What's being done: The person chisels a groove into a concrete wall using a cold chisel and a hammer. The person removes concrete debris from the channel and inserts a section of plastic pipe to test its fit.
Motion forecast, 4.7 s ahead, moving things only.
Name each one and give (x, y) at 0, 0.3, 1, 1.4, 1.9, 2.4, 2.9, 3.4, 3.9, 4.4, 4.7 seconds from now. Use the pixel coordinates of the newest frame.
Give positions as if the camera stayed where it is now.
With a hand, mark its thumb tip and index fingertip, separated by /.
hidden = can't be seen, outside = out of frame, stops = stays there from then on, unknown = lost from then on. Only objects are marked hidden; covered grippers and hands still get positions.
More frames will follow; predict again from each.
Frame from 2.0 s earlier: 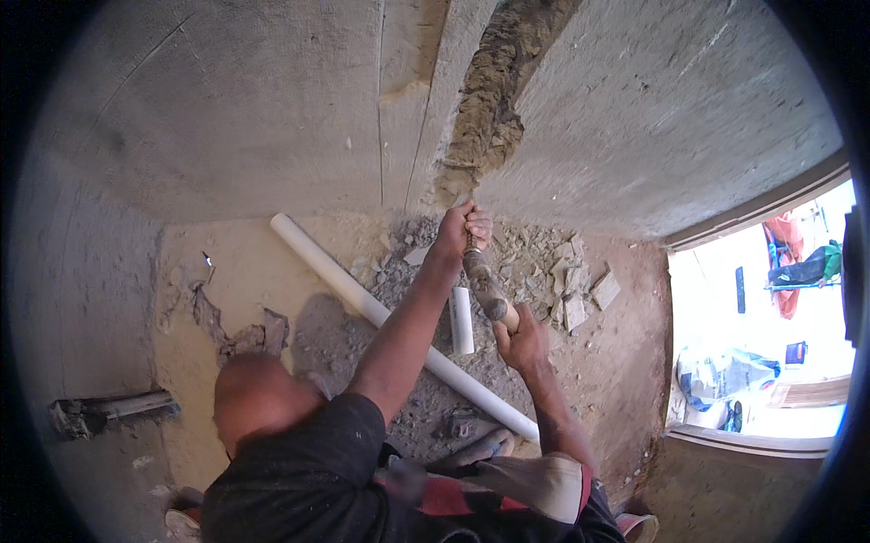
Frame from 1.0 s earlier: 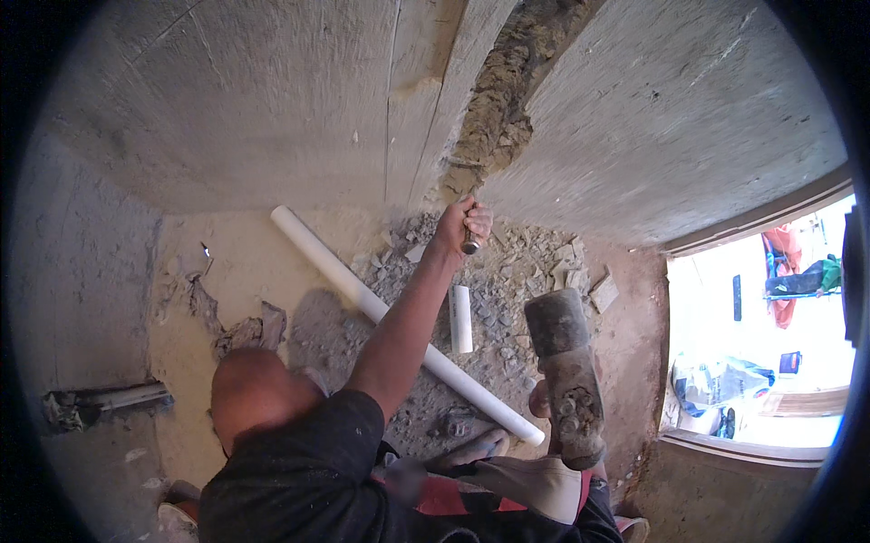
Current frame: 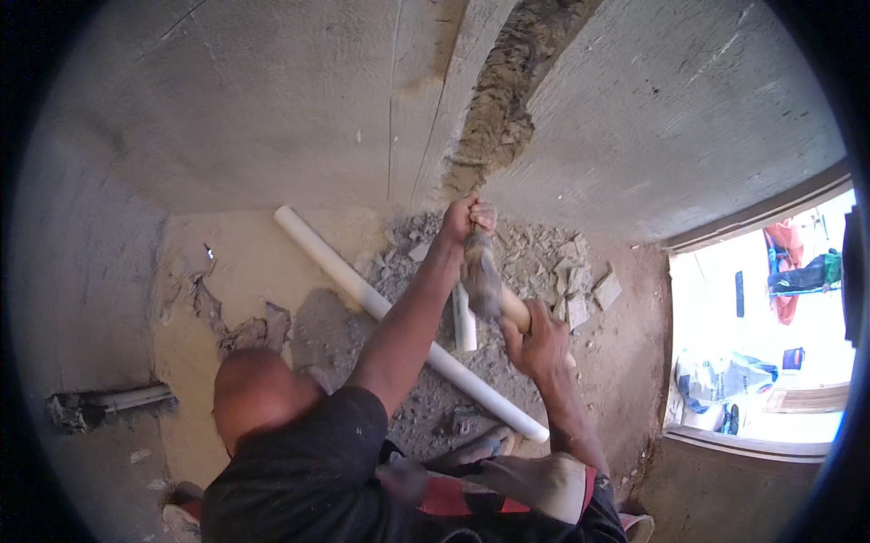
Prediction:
ball-peen hammer with wooden handle: (495, 291) (504, 340) (507, 280) (505, 281) (507, 278) (546, 335) (578, 388) (598, 394) (607, 387) (585, 351) (521, 261)
steel cold chisel: (477, 225) (488, 228) (481, 221) (488, 224) (489, 221) (493, 223) (494, 222) (489, 220) (485, 221) (485, 220) (487, 208)
right hand: (506, 326)/(524, 311) (511, 334)/(526, 323) (515, 316)/(530, 309) (513, 317)/(529, 310) (514, 318)/(527, 309) (524, 318)/(533, 313) (532, 330)/(542, 326) (551, 320)/(546, 324) (534, 330)/(543, 324) (530, 328)/(545, 316) (520, 308)/(530, 301)

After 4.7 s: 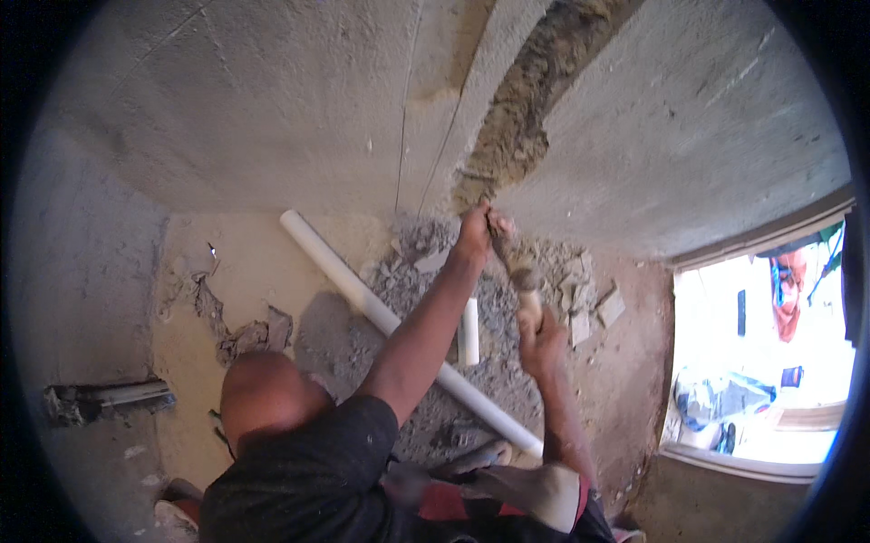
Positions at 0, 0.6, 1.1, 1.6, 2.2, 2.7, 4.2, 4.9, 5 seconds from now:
ball-peen hammer with wooden handle: (523, 278) (530, 283) (522, 278) (518, 280) (542, 276) (528, 273) (526, 277) (527, 313) (525, 312)
steel cold chisel: (491, 223) (484, 234) (484, 234) (488, 231) (490, 232) (490, 232) (494, 222) (464, 268) (462, 267)
left hand: (483, 201)/(486, 216) (481, 197)/(483, 209) (480, 194)/(483, 207) (479, 202)/(484, 214) (479, 198)/(484, 207) (479, 199)/(483, 209) (481, 201)/(493, 212) (465, 242)/(470, 256) (465, 244)/(470, 258)
right hand: (521, 325)/(531, 318) (532, 325)/(537, 317) (526, 313)/(535, 308) (521, 319)/(533, 317) (544, 314)/(543, 321) (528, 313)/(538, 308) (525, 312)/(532, 304) (523, 338)/(526, 347) (523, 340)/(525, 350)

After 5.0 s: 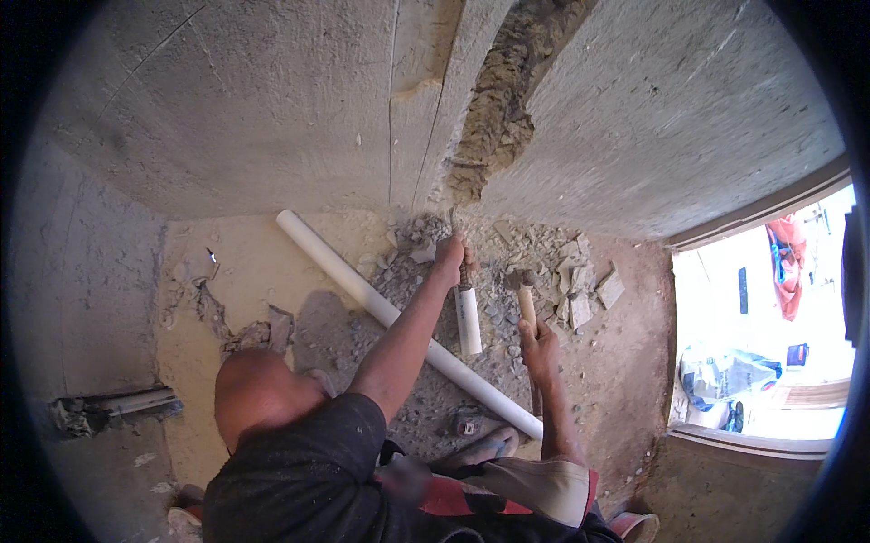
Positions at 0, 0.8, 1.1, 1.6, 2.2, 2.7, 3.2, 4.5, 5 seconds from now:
ball-peen hammer with wooden handle: (525, 296) (520, 343) (520, 343) (520, 343) (520, 343) (517, 339) (513, 340) (533, 257) (507, 267)
steel cold chisel: (461, 255) (542, 317) (536, 337) (549, 331) (542, 312) (496, 252) (482, 237) (469, 221) (482, 224)
left hand: (462, 232)/(468, 246) (481, 238)/(454, 223) (451, 229)/(419, 215) (540, 264)/(527, 252) (543, 305)/(543, 312) (498, 243)/(501, 250) (484, 220)/(487, 227) (471, 201)/(476, 203) (478, 202)/(483, 206)
right hand: (524, 324)/(527, 334) (535, 342)/(530, 355) (535, 370)/(533, 383) (546, 362)/(542, 375) (539, 336)/(538, 333) (523, 360)/(536, 348) (520, 372)/(528, 366) (526, 318)/(536, 303) (515, 307)/(522, 304)

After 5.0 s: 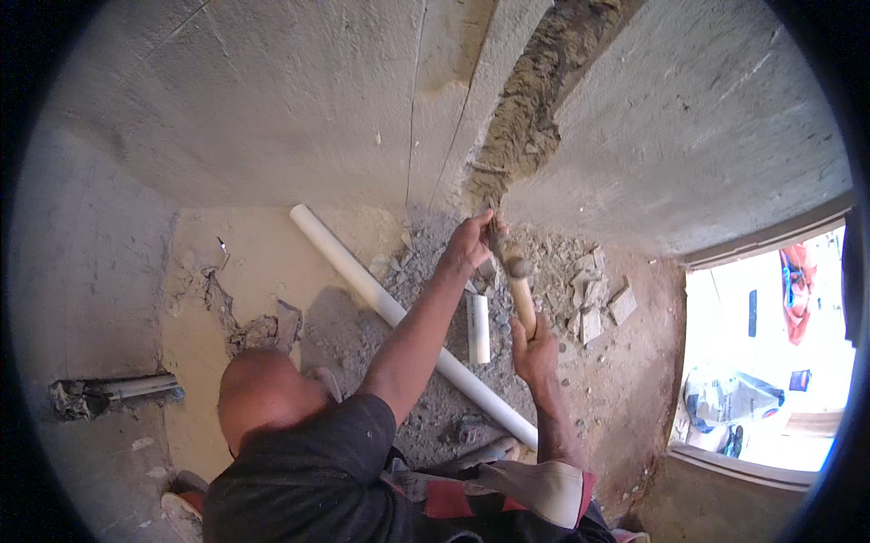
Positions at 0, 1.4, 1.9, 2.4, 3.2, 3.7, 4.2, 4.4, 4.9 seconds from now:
ball-peen hammer with wooden handle: (517, 276) (630, 274) (542, 259) (529, 266) (549, 285) (554, 278) (536, 280) (543, 259) (582, 263)
steel cold chisel: (492, 228) (502, 218) (495, 218) (501, 218) (503, 241) (489, 218) (511, 208) (497, 220) (496, 225)
left hand: (489, 206)/(494, 210) (485, 197)/(492, 198) (487, 196)/(494, 198) (492, 196)/(502, 199) (495, 216)/(503, 222) (486, 197)/(497, 200) (492, 186)/(500, 188) (486, 200)/(494, 207) (489, 201)/(504, 203)
right hand: (522, 316)/(530, 313) (574, 326)/(584, 318) (543, 314)/(548, 312) (525, 309)/(536, 309) (534, 332)/(539, 334) (541, 339)/(541, 340) (549, 305)/(552, 306) (540, 315)/(547, 317) (578, 334)/(579, 338)

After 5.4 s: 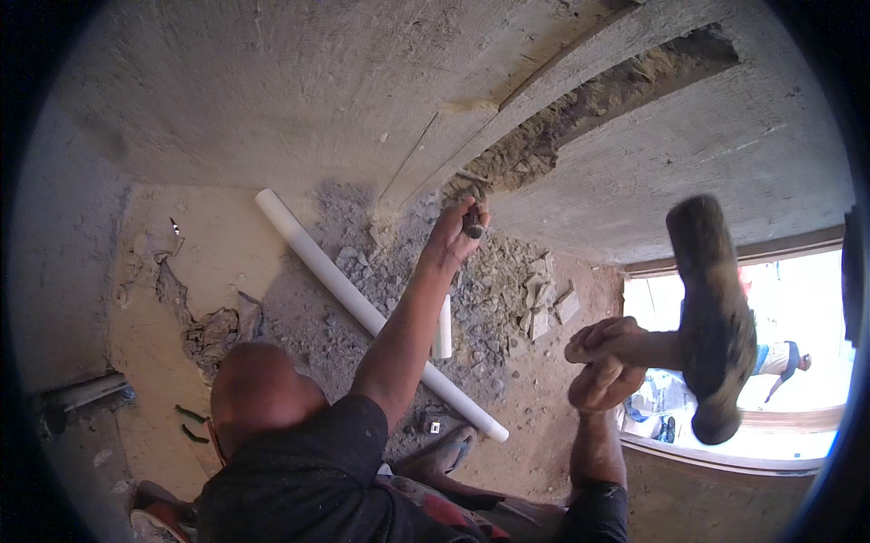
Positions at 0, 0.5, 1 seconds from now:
ball-peen hammer with wooden handle: (693, 333) (513, 263) (494, 262)
right hand: (603, 363)/(594, 337) (511, 316)/(522, 320) (495, 320)/(508, 320)

